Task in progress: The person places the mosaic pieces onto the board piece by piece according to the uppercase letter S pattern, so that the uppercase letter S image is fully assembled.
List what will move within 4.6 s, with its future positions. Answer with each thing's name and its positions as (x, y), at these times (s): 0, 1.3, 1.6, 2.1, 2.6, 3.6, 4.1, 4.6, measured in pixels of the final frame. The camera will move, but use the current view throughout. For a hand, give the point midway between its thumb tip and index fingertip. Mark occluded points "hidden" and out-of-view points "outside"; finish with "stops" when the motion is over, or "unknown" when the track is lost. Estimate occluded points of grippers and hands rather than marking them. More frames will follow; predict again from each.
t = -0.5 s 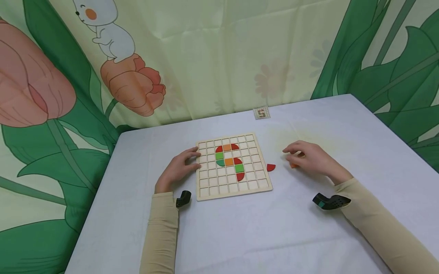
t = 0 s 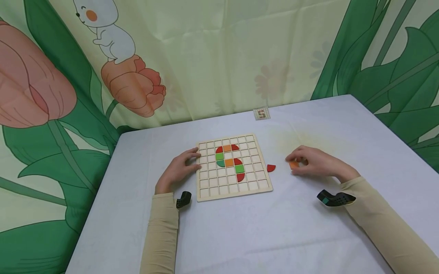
orange square mosaic piece: (294, 164) (291, 163) (290, 163) (270, 165) (241, 176) (232, 180) stops
right hand: (293, 168) (293, 165) (291, 164) (270, 166) (242, 179) (232, 181) stops

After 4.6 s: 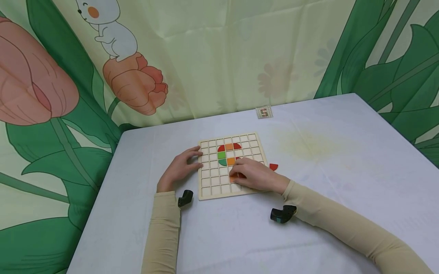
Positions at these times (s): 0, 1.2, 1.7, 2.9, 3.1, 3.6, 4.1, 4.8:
red quarter-circle mosaic piece: (274, 167) (274, 167) (274, 167) (274, 167) (273, 164) (269, 160) (241, 170) (225, 179)
right hand: (234, 180) (288, 155) (294, 161) (276, 168) (277, 165) (272, 162) (242, 173) (228, 181)

